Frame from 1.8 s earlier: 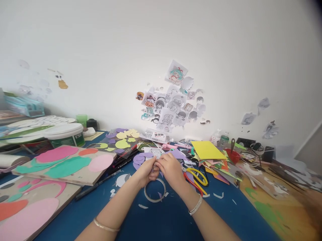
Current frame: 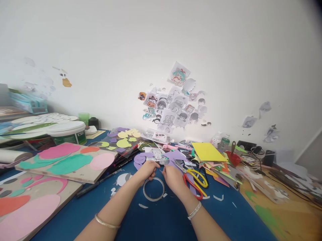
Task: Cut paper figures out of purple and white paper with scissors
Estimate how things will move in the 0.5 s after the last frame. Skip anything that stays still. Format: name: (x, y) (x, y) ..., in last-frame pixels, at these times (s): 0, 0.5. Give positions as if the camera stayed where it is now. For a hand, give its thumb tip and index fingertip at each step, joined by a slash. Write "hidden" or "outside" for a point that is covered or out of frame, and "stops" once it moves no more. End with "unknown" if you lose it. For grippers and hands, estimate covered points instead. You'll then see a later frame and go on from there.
left hand: (161, 163)/(158, 166) (156, 152)/(153, 162)
right hand: (164, 171)/(162, 172) (173, 175)/(168, 171)

